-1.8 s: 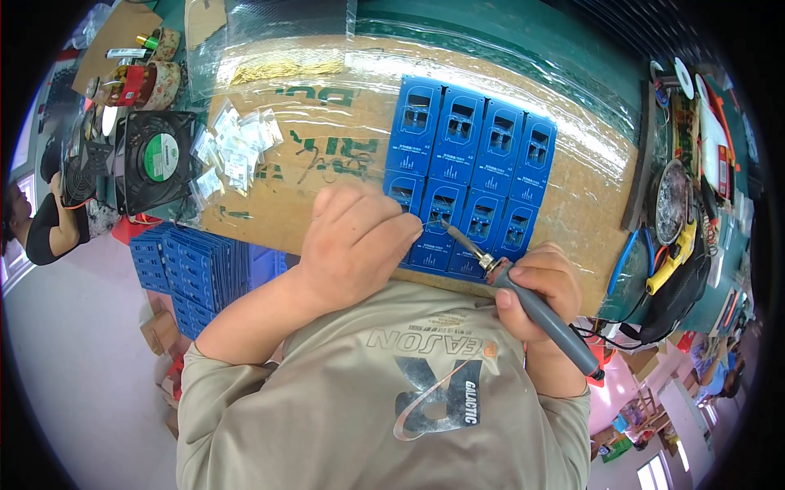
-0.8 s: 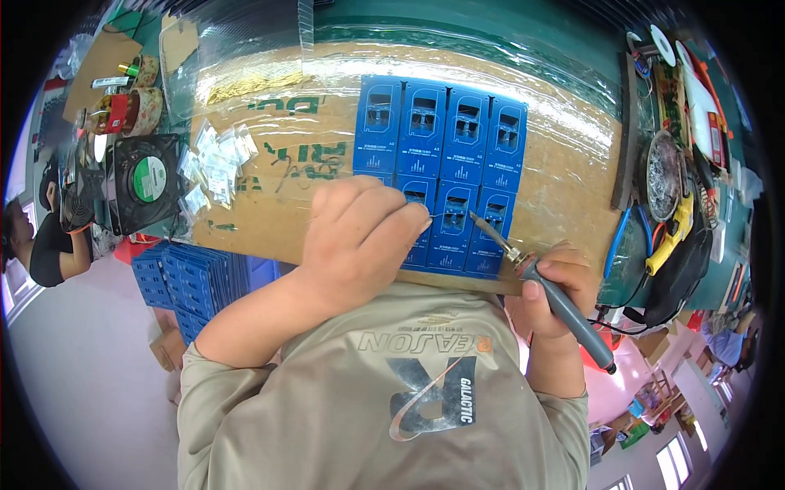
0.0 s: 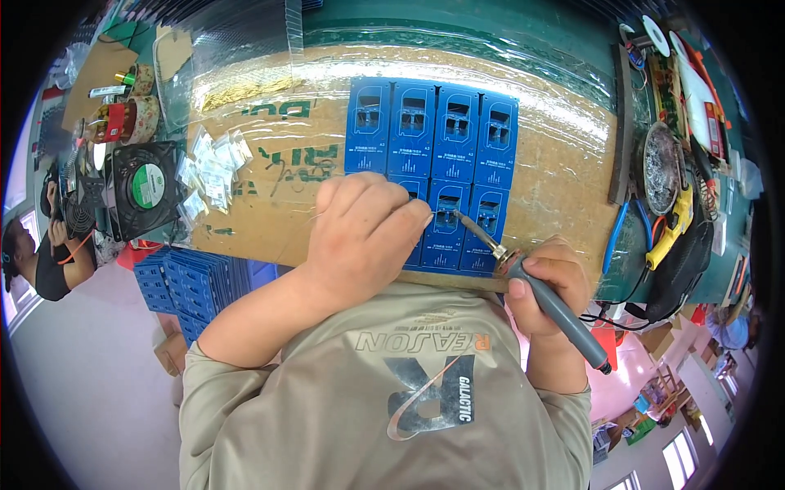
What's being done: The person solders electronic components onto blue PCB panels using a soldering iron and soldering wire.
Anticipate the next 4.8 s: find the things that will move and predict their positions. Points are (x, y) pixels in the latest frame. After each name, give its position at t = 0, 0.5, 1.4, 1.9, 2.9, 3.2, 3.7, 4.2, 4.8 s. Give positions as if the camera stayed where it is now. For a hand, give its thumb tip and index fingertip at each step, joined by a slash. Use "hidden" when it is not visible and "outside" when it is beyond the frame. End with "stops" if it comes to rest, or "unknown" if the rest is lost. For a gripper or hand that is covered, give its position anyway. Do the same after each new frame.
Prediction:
grey soldering iron: (540, 294) (534, 293) (533, 299) (532, 300) (528, 292) (532, 291) (529, 291) (564, 294) (561, 298)
thin solder wire: (439, 213) (436, 214) (436, 223) (437, 222) (431, 214) (435, 209) (436, 213) (445, 209) (477, 216)
left hand: (415, 221)/(427, 207) (411, 223)/(422, 210) (412, 233)/(422, 219) (413, 231)/(424, 218) (408, 224)/(419, 212) (411, 219)/(422, 207) (411, 223)/(424, 209) (411, 213)/(432, 204) (439, 231)/(464, 214)
right hand: (506, 277)/(530, 263) (500, 281)/(525, 267) (500, 286)/(526, 273) (500, 286)/(525, 273) (492, 279)/(518, 264) (498, 279)/(523, 263) (494, 278)/(520, 262) (536, 278)/(560, 268) (534, 285)/(559, 273)

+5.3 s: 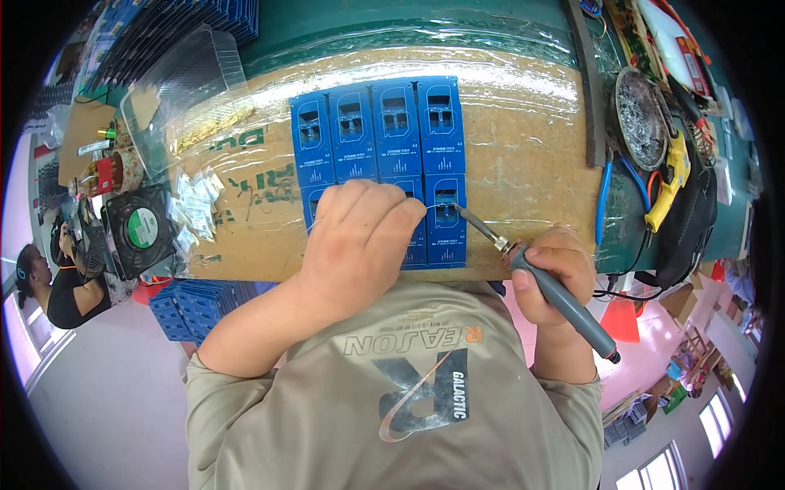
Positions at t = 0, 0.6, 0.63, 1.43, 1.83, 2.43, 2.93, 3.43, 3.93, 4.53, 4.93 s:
grey soldering iron: (543, 281) (544, 281) (544, 281) (536, 284) (533, 282) (530, 281) (533, 284) (536, 290) (536, 292) (621, 274) (623, 293)
thin solder wire: (435, 207) (437, 204) (437, 205) (435, 209) (430, 206) (429, 208) (429, 209) (437, 215) (439, 218) (273, 177) (279, 179)
right hand: (510, 268)/(532, 253) (511, 267)/(533, 253) (510, 268)/(533, 253) (503, 271)/(527, 255) (500, 268)/(523, 252) (498, 270)/(522, 254) (500, 274)/(526, 259) (503, 278)/(526, 264) (503, 278)/(528, 265) (607, 254)/(622, 238) (617, 251)/(624, 238)

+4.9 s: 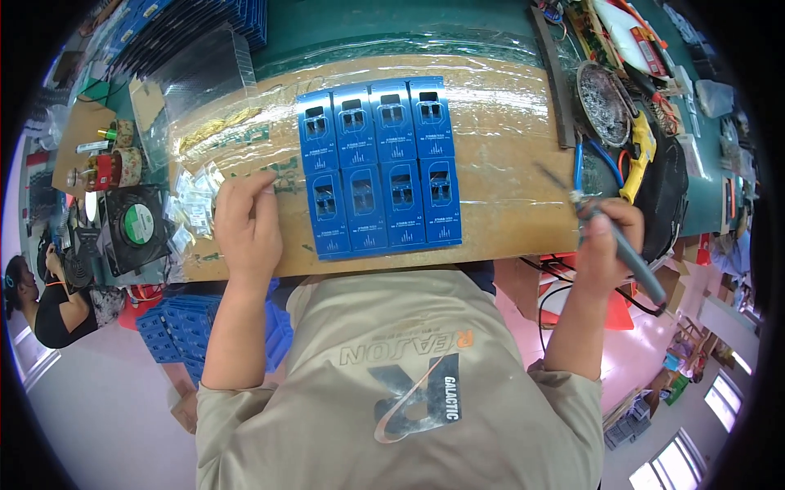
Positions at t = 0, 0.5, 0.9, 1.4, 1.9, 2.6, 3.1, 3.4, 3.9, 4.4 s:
grey soldering iron: (611, 233) (540, 246) (537, 243) (678, 216) (687, 164) (682, 176) stops
left hand: (262, 187)/(266, 176) (271, 186)/(272, 174) (275, 186)/(274, 175) (265, 190)/(265, 180) (274, 185)/(274, 175) (291, 157)/(295, 143) (305, 153)/(312, 143) (303, 154)/(311, 143) (298, 155)/(314, 141) (294, 147)/(310, 148)
right hand: (598, 217)/(603, 206) (510, 232)/(524, 218) (508, 231)/(522, 218) (670, 184)/(668, 184) (678, 145)/(681, 145) (484, 134)/(472, 124) (464, 126)/(453, 122) (467, 125)/(455, 121) (463, 121)/(456, 123) (456, 112)/(453, 121)

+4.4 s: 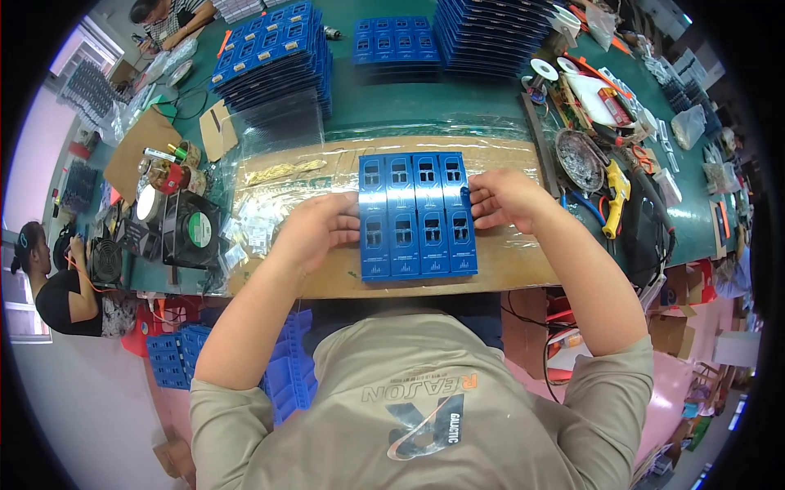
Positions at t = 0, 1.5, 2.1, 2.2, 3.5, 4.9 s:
blue PCB panel: (416, 213) (412, 214) (426, 122) (429, 121) (397, 42) (392, 44)
left hand: (351, 195)/(360, 201) (348, 191)/(357, 198) (330, 156)/(323, 144) (329, 151)/(322, 140) (318, 259)/(312, 255) (317, 258)/(311, 254)
right hand: (469, 180)/(466, 189) (458, 159)/(450, 169) (526, 94)/(511, 103) (539, 97)/(521, 104) (442, 60)/(441, 55) (320, 39)/(331, 51)

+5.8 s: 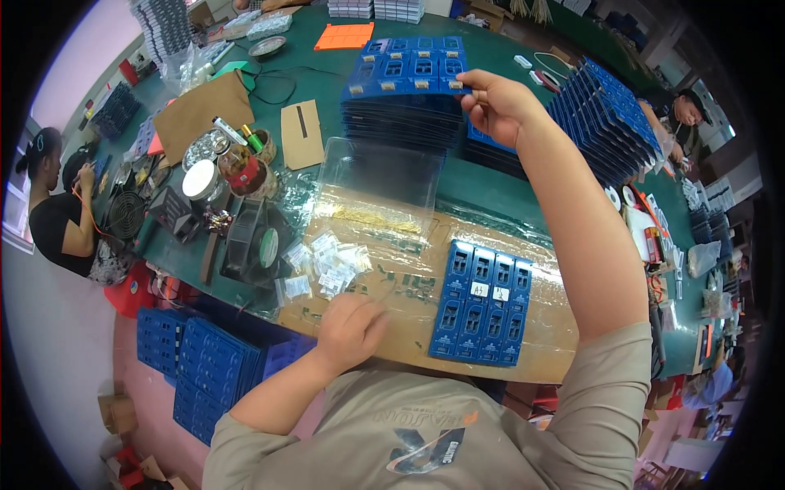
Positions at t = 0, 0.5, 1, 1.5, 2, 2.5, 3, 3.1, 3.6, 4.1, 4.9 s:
blue PCB panel: (407, 67) (507, 110) (523, 249) (498, 295) (473, 302) (477, 307) (479, 306) stops
bunch of small gold pins: hidden hidden hidden hidden hidden hidden hidden hidden hidden (373, 211) (380, 194)
left hand: (384, 314)/(382, 311) (373, 309)/(369, 295) (532, 299)/(517, 263) (450, 290)/(458, 279) (431, 307)/(424, 279) (438, 308)/(428, 272) (427, 305)/(419, 270) (433, 298)/(429, 266) (359, 208)/(360, 201) (358, 219)/(354, 213) (379, 199)/(371, 196)
right hand: (458, 74)/(459, 85) (593, 155)/(578, 146) (530, 347)/(539, 329) (540, 307)/(552, 286) (512, 320)/(521, 295) (511, 324)/(523, 301) (499, 342)/(511, 312) (497, 348)/(507, 319) (520, 334)/(527, 314) (531, 331)/(537, 317) (528, 332)/(532, 320)

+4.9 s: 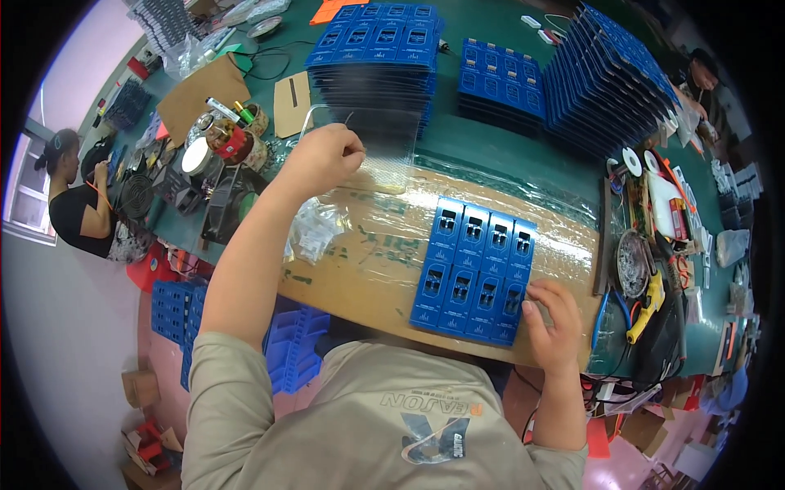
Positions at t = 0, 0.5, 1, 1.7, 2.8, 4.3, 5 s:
bunch of small gold pins: (363, 154) (368, 150) (466, 222) (493, 250) (496, 234) (497, 228) (498, 226)
left hand: (361, 159)/(355, 157) (364, 155)/(360, 154) (463, 226)/(459, 231) (487, 254)/(483, 249) (491, 240)/(488, 242) (493, 231)/(490, 235) (495, 229)/(495, 231)
right hand: (527, 306)/(532, 291) (512, 298)/(517, 282) (497, 254)/(498, 235) (504, 256)/(506, 247) (534, 247)/(537, 243) (523, 247)/(528, 242) (522, 256)/(525, 232)

